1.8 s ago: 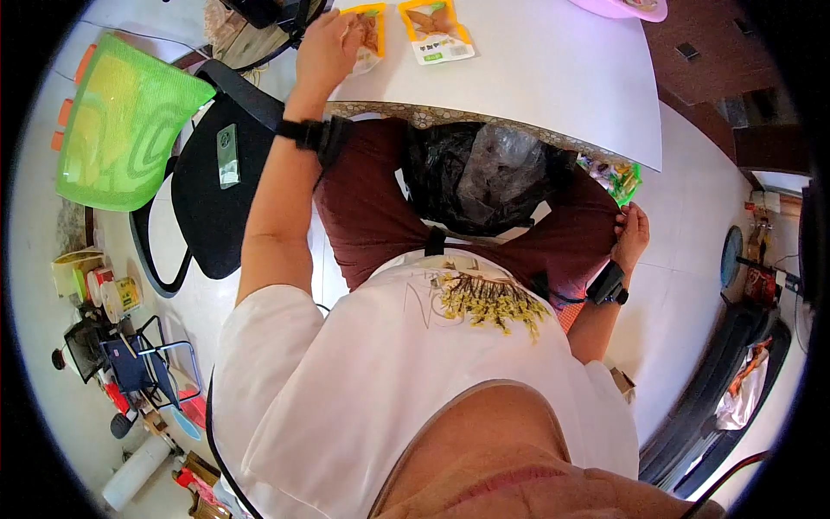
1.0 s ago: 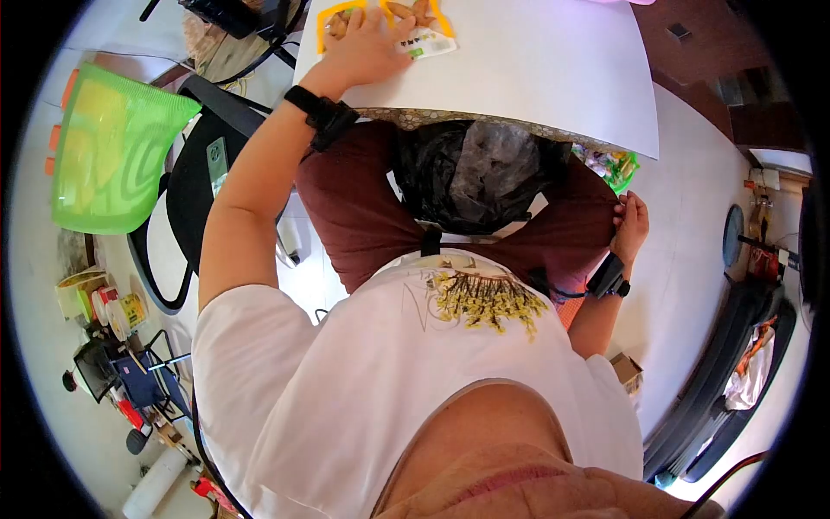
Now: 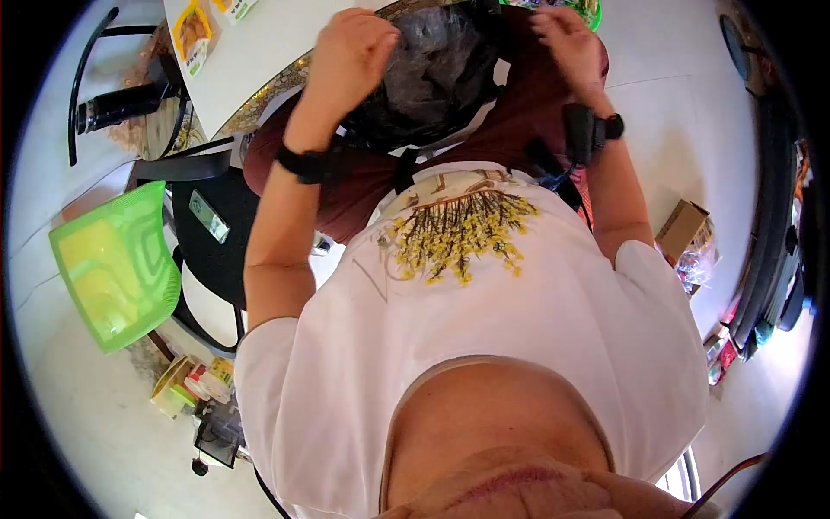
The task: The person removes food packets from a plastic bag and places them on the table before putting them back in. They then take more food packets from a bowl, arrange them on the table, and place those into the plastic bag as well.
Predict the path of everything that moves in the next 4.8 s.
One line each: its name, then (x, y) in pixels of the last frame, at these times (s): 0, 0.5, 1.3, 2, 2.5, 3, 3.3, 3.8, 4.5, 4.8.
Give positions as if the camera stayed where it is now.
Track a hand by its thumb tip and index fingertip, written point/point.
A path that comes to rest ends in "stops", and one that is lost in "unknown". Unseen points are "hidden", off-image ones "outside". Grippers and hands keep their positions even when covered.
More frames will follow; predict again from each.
clear zip plastic bag: (428, 58) (415, 61) (390, 49) (415, 40) (454, 26) (476, 0) (465, 5) (472, 27) (467, 63) (463, 60)
left hand: (386, 32)/(391, 24) (391, 119)/(389, 113) (331, 57)/(336, 60) (357, 44)/(366, 47) (378, 39)/(360, 7) (383, 37)/(399, 37) (365, 41)/(372, 50) outside/(368, 0) (359, 20)/(372, 6) (355, 29)/(348, 7)
right hand: (538, 21)/(535, 15) (450, 104)/(449, 95) (450, 104)/(438, 62) (472, 4)/(462, 9) outside outside (580, 11)/(558, 6) (583, 43)/(564, 35) (578, 53)/(563, 47) (573, 45)/(563, 39)

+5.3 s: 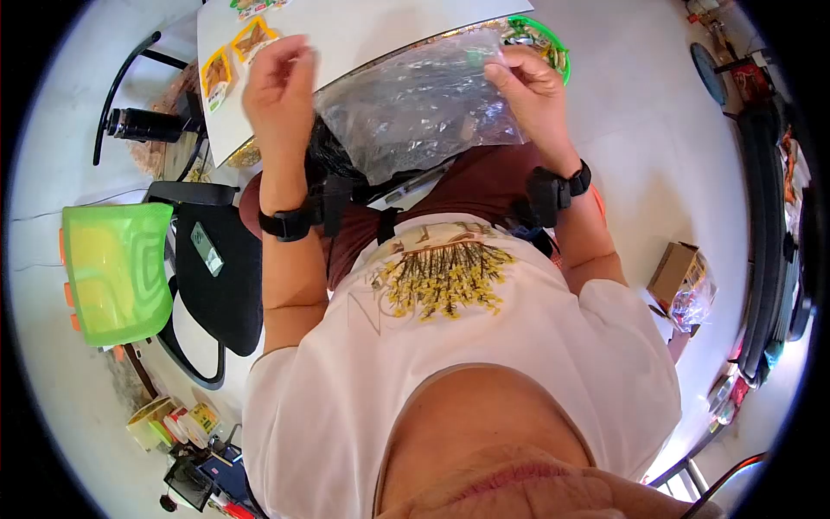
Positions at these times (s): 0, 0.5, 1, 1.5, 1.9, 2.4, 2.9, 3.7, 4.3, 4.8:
clear zip plastic bag: (421, 106) (407, 106) (403, 91) outside outside (351, 6) (341, 7) (331, 23) (320, 32) (314, 20)
yellow food packet: (254, 40) (254, 40) (254, 40) (254, 40) (254, 40) (254, 40) (251, 39) (264, 75) (324, 84) (328, 31)
left hand: (316, 56)/(305, 39) (408, 70)/(399, 63) (358, 44)/(349, 49) outside outside (309, 44)/(314, 27) (266, 44)/(242, 47) (247, 106)/(243, 91) (297, 105)/(301, 95) (322, 52)/(321, 41)
right hand: (487, 71)/(490, 62) (467, 97)/(468, 82) (481, 49)/(492, 40) outside outside (383, 45)/(390, 32) (375, 42)/(374, 36) (367, 37)/(373, 36) (352, 46)/(353, 44) (343, 52)/(336, 46)

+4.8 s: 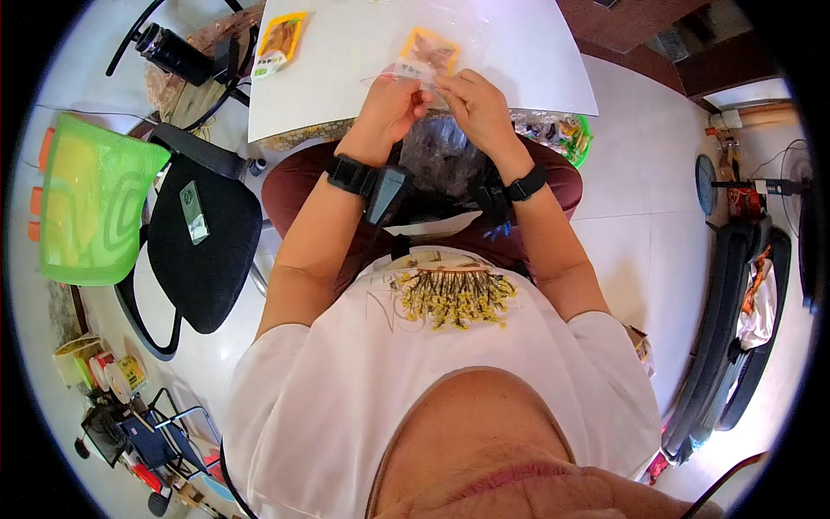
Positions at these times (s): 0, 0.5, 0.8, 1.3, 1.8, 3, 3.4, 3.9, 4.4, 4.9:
clear zip plastic bag: (431, 47) (447, 43) (449, 42) (430, 46) (428, 48) (446, 51) (466, 48) (475, 46) (464, 61) (462, 73)
yellow food packet: (425, 57) (435, 36) (435, 28) (432, 34) stops
yellow food packet: (279, 43) (279, 43) (279, 43) (279, 43) (282, 40) (427, 92) (469, 60) (482, 49) stops
left hand: (420, 80)/(423, 68) (430, 58)/(442, 58) (427, 42)/(440, 40) (393, 91)/(402, 97) (279, 59)/(252, 66) (404, 106)/(410, 89) (454, 75)/(465, 74) (476, 70)/(483, 72) (466, 101)/(471, 96) (413, 116)/(428, 104)
right hand: (444, 94)/(439, 84) (448, 92)/(446, 83) (450, 96)/(448, 88) (442, 95)/(444, 91) (442, 100)/(443, 93) (461, 95)/(462, 89) (476, 95)/(478, 90) (490, 95)/(491, 89) (488, 117)/(486, 107) (478, 133)/(476, 119)

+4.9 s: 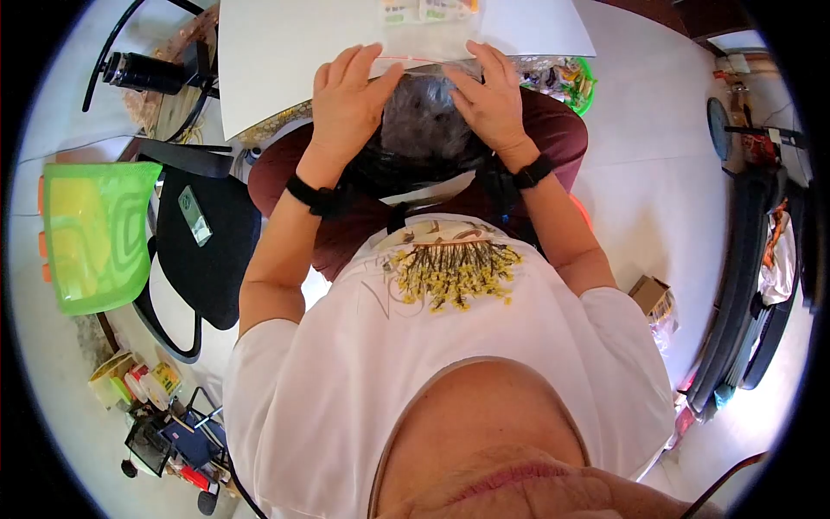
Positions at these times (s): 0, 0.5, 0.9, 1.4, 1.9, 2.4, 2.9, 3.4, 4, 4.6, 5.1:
clear zip plastic bag: (428, 26) (421, 17) (421, 11) (423, 12) (425, 31) (416, 24) (419, 16) (422, 4) outside outside outside
yellow food packet: (402, 8) outside outside outside (392, 4) outside stops
yellow food packet: (449, 8) outside outside outside (447, 1) outside stops
green food packet: outside outside outside outside (257, 55) (258, 96) (360, 137) (413, 43) outside outside outside
left hand: (380, 81)/(394, 66) (366, 88)/(368, 77) outside outside (230, 67)/(238, 61) (245, 103)/(230, 100) (332, 143)/(351, 118) (404, 49)/(409, 33) (406, 34)/(401, 17) (398, 12)/(406, 6) (403, 0)/outside
right hand: (459, 88)/(453, 73) (462, 80)/(465, 73) (480, 22)/(487, 24) (474, 21)/(482, 23) (472, 23)/(478, 22) (441, 68)/(450, 50) (451, 40)/(454, 34) (450, 36)/(450, 27) (437, 44)/(434, 36) (434, 45)/(432, 36) (428, 44)/(427, 36)

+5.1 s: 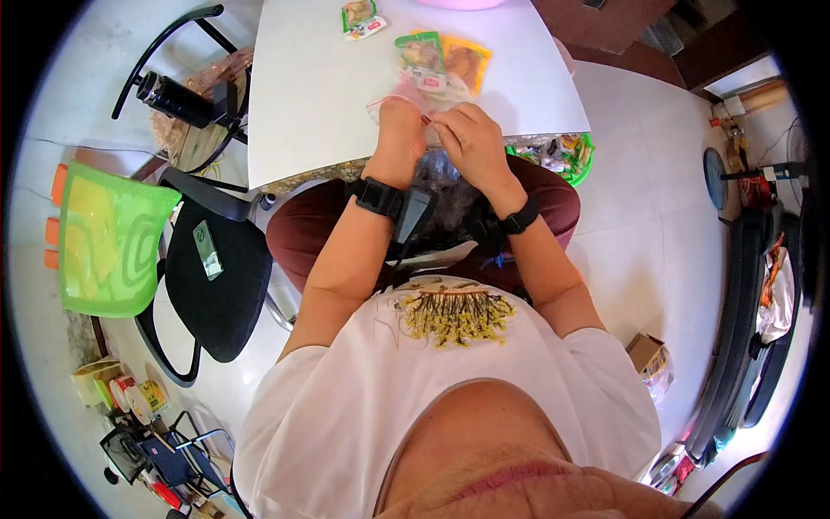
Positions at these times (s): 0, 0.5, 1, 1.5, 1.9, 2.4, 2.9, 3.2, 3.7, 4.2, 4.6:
clear zip plastic bag: (433, 78) (428, 77) (429, 75) (428, 75) (431, 81) (432, 79) (436, 76) (444, 74) (443, 79) (432, 106) (435, 103)
green food packet: (362, 19) (362, 19) (362, 19) (360, 12) (325, 39) (391, 161) (452, 81) (459, 60) (462, 61) (455, 81) (455, 81)
left hand: (420, 81)/(428, 77) (414, 104)/(416, 106) (351, 20)/(333, 27) (372, 18)/(344, 16) (327, 43)/(321, 33) (387, 162)/(396, 138) (447, 92)/(452, 76) (456, 68)/(454, 45) (447, 74)/(446, 55) (380, 165)/(386, 155) (376, 136)/(387, 125)
right hand: (439, 128)/(439, 120) (436, 124)/(436, 119) (438, 122)/(439, 120) (437, 121)/(438, 120) (436, 123)/(440, 123) (445, 116)/(445, 111) (447, 121)/(441, 110) (449, 122)/(445, 113) (451, 128)/(448, 117) (454, 158)/(455, 145) (459, 151)/(455, 139)

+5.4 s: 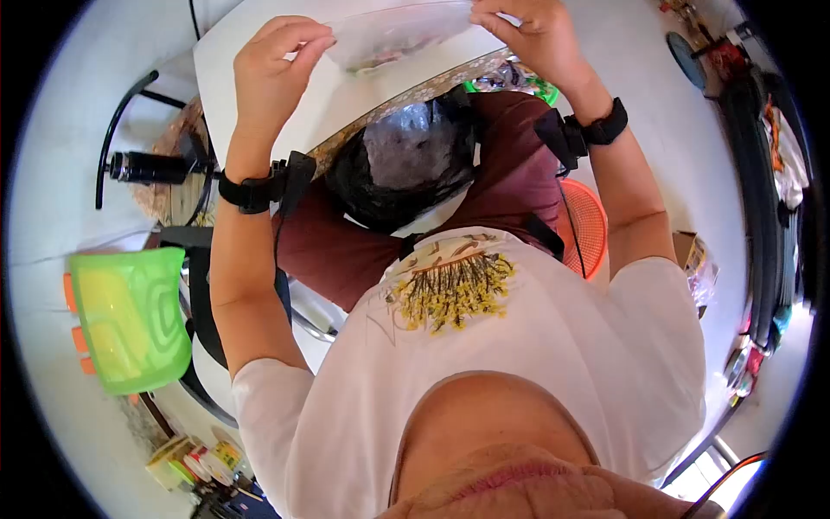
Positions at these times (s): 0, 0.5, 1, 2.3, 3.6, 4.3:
clear zip plastic bag: (399, 36) (539, 124) (579, 181) (564, 173) (549, 169) (549, 163)
yellow food packet: hidden (486, 148) (532, 183) (517, 190) (509, 185) (509, 182)
yellow food packet: (476, 91) (541, 158) (572, 193) (557, 198) (552, 194) (551, 192)
left hand: (328, 38)/(326, 31) (447, 66)/(446, 57) (520, 142)/(522, 136) (511, 116)/(518, 100) (556, 129)/(548, 124) (496, 97)/(497, 101)
right hand: (481, 15)/(485, 12) (625, 118)/(632, 119) (638, 178)/(643, 180) (632, 154)/(626, 157) (626, 149)/(619, 148) (629, 140)/(617, 138)

